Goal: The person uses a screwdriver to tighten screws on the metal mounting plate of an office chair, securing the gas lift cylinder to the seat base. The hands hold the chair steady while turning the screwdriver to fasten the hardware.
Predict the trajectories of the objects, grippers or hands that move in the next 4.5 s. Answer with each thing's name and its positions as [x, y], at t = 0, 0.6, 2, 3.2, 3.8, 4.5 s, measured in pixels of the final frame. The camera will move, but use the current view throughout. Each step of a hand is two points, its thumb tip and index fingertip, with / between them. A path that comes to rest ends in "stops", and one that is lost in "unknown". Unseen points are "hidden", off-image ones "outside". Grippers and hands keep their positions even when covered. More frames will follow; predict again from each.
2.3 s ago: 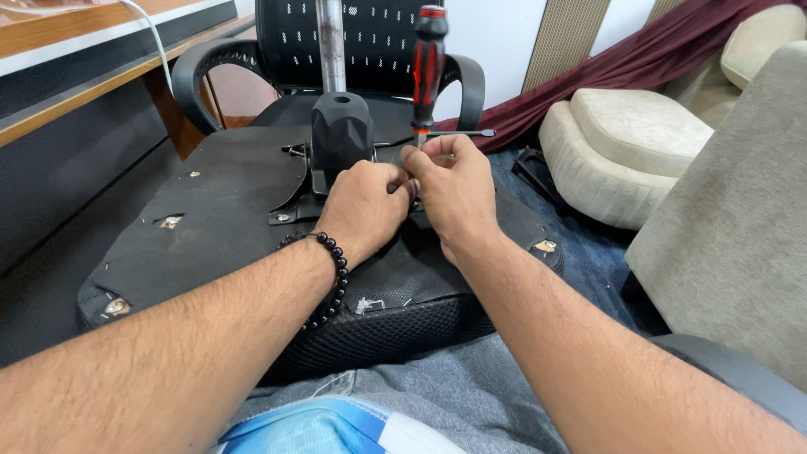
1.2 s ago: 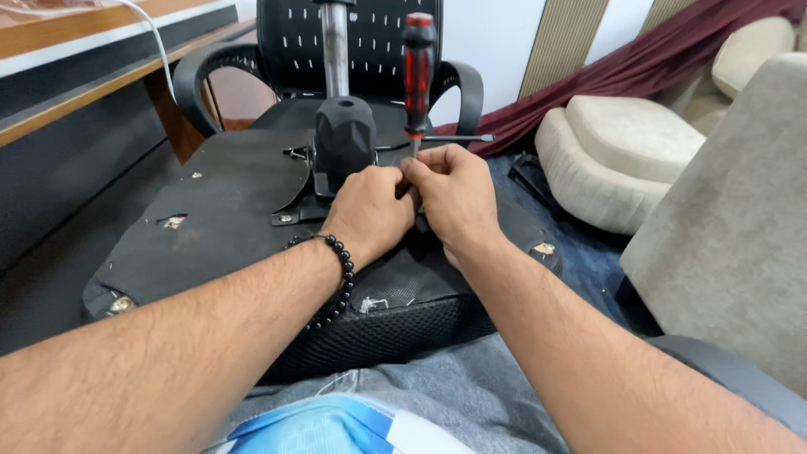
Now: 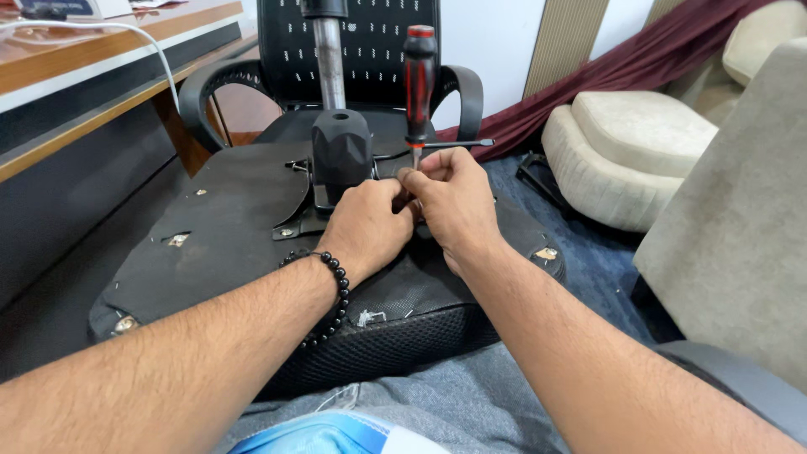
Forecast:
red and black screwdriver: [419, 103] [440, 107] [413, 104] [416, 107] [383, 101] [453, 111]
right hand: [404, 173]/[420, 169] [407, 163]/[403, 170] [401, 168]/[413, 169] [398, 165]/[412, 173] [395, 166]/[390, 168] [419, 158]/[422, 157]

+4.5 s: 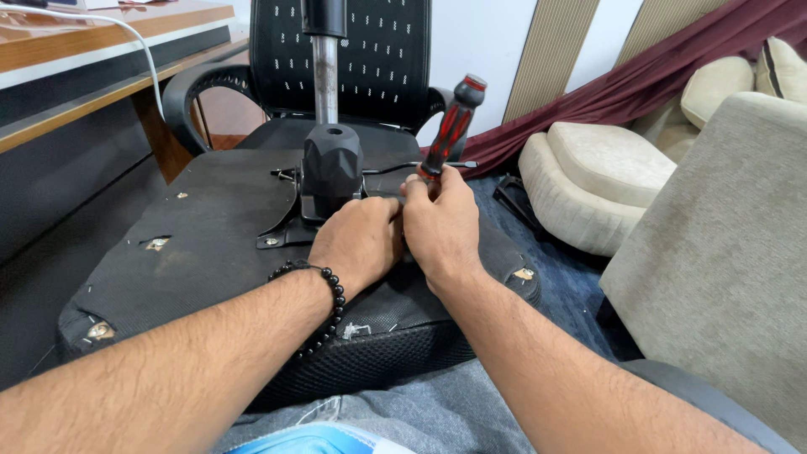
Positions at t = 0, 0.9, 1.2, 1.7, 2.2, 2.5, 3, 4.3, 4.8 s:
red and black screwdriver: [448, 136] [492, 137] [484, 140] [407, 159] [385, 169] [406, 180] [411, 145] [395, 177] [420, 177]
black office chair seat with gas lift mechanism: [303, 250] [316, 254] [316, 254] [311, 252] [310, 249] [311, 252] [318, 255] [336, 263] [336, 265]
left hand: [400, 218]/[396, 226] [385, 150]/[365, 216] [328, 132]/[343, 209] [370, 179]/[287, 184] [366, 213]/[298, 198] [367, 174]/[303, 186] [365, 175]/[305, 164] [298, 180]/[287, 163] [298, 182]/[286, 179]
right hand: [413, 177]/[415, 176] [447, 159]/[458, 174] [449, 145]/[443, 177] [407, 173]/[415, 170] [404, 185]/[405, 161] [418, 192]/[412, 155] [408, 165]/[430, 163] [397, 209]/[417, 236] [402, 211]/[404, 233]

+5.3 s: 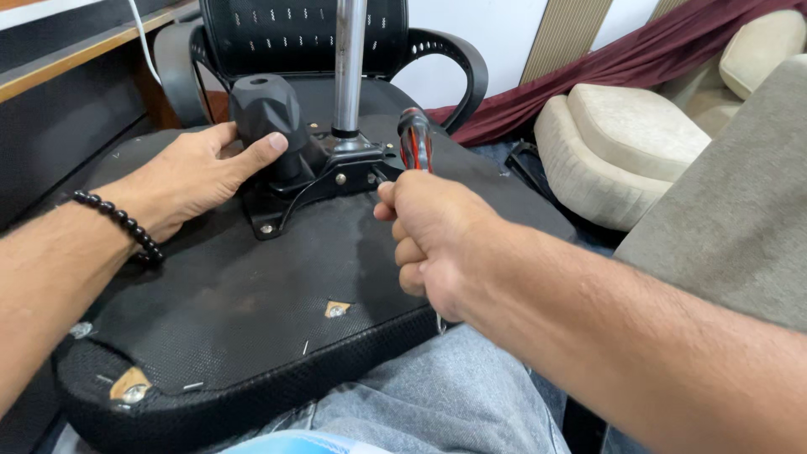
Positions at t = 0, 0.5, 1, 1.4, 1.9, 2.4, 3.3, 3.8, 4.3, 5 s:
red and black screwdriver: [417, 149] [423, 150] [432, 160] [433, 166] [438, 171] [439, 173] [451, 178] [422, 190] [398, 209] [410, 208]
black office chair seat with gas lift mechanism: [322, 246] [329, 248] [333, 247] [334, 243] [334, 246] [332, 244] [335, 254] [334, 251] [335, 255] [341, 255]
left hand: [285, 145]/[262, 153] [285, 140]/[269, 144] [290, 147]/[270, 144] [289, 147]/[271, 146] [286, 145]/[265, 151] [284, 144]/[266, 149] [317, 159]/[273, 143] [319, 151]/[291, 140] [309, 153]/[281, 148] [311, 151]/[289, 146]
right hand: [397, 198]/[392, 216] [387, 186]/[376, 205] [397, 202]/[382, 216] [394, 202]/[382, 216] [398, 202]/[384, 212] [396, 195]/[382, 206] [397, 210]/[392, 220] [389, 173]/[366, 198] [363, 178]/[368, 192] [370, 157]/[356, 196]

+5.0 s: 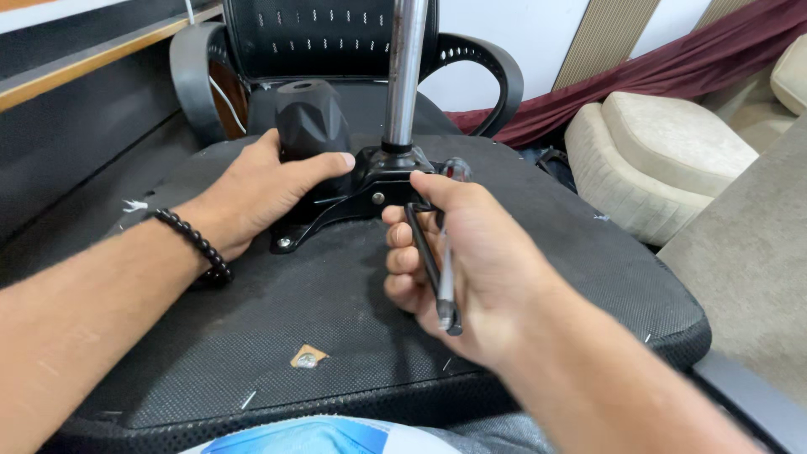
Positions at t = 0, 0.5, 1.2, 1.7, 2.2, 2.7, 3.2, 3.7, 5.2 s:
red and black screwdriver: [450, 227] [576, 82] [530, 214] [487, 153] [468, 120] [468, 148] [501, 158] [510, 151] [487, 149]
left hand: [347, 161]/[323, 154] [313, 108]/[278, 100] [376, 207]/[370, 181] [382, 212]/[383, 189] [391, 198]/[379, 187] [390, 210]/[360, 196] [399, 226]/[386, 206] [388, 198]/[378, 189] [395, 192]/[376, 188]
right hand: [410, 171]/[394, 212] [523, 79]/[500, 150] [442, 194]/[473, 169] [409, 164]/[425, 186] [391, 134]/[421, 157] [398, 139]/[415, 176] [456, 126]/[488, 118] [492, 111]/[508, 120] [434, 137]/[476, 124]

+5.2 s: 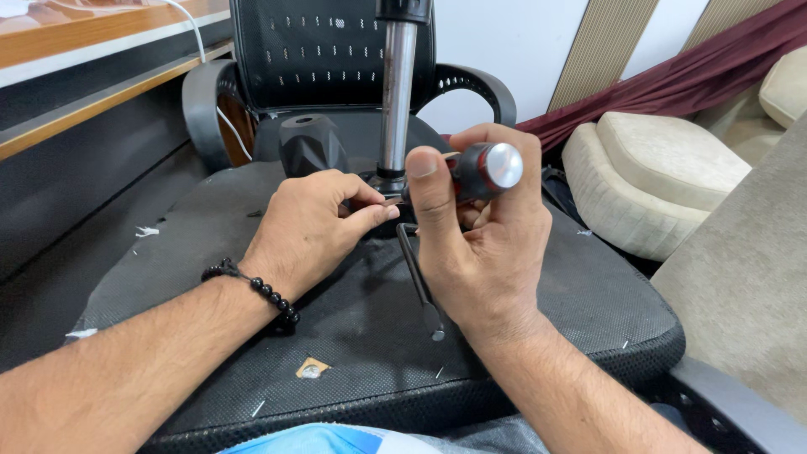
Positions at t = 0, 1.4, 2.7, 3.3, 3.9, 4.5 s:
red and black screwdriver: [469, 174] [495, 203] [476, 142] [434, 143] [432, 158] [447, 158]
left hand: [392, 213]/[374, 209] [380, 227]/[384, 194] [389, 217]/[374, 214] [383, 218]/[374, 211] [399, 227]/[385, 221] [393, 233]/[391, 236]
right hand: [421, 165]/[459, 152] [462, 154]/[455, 191] [443, 170]/[473, 140] [404, 196]/[425, 149] [386, 186]/[417, 189] [418, 180]/[449, 112]

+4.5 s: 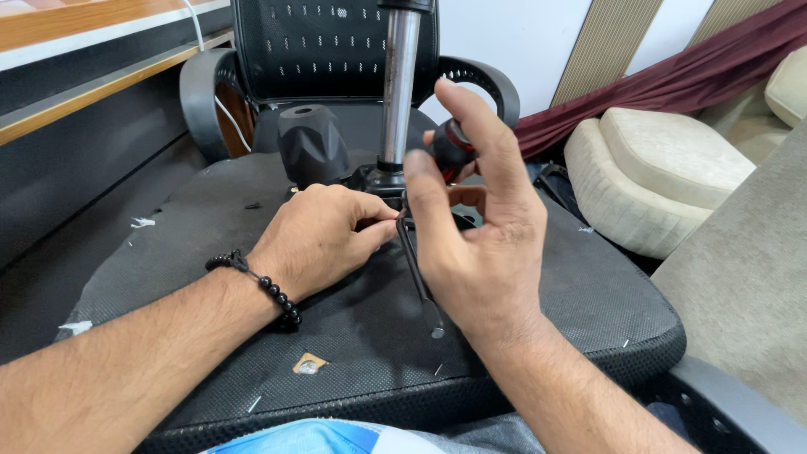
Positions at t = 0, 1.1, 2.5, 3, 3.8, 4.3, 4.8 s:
red and black screwdriver: [448, 151] [514, 157] [408, 182] [412, 187] [409, 182] [423, 188] [419, 188]
left hand: [392, 228]/[390, 230] [396, 232]/[390, 212] [395, 216]/[377, 223] [388, 218]/[403, 214] [398, 228]/[391, 216] [404, 227]/[392, 224] [413, 227]/[388, 230]
right hand: [418, 173]/[450, 104] [467, 146]/[502, 145] [366, 203]/[405, 187] [381, 214]/[380, 177] [374, 204]/[385, 152] [371, 202]/[405, 174] [357, 197]/[414, 178]

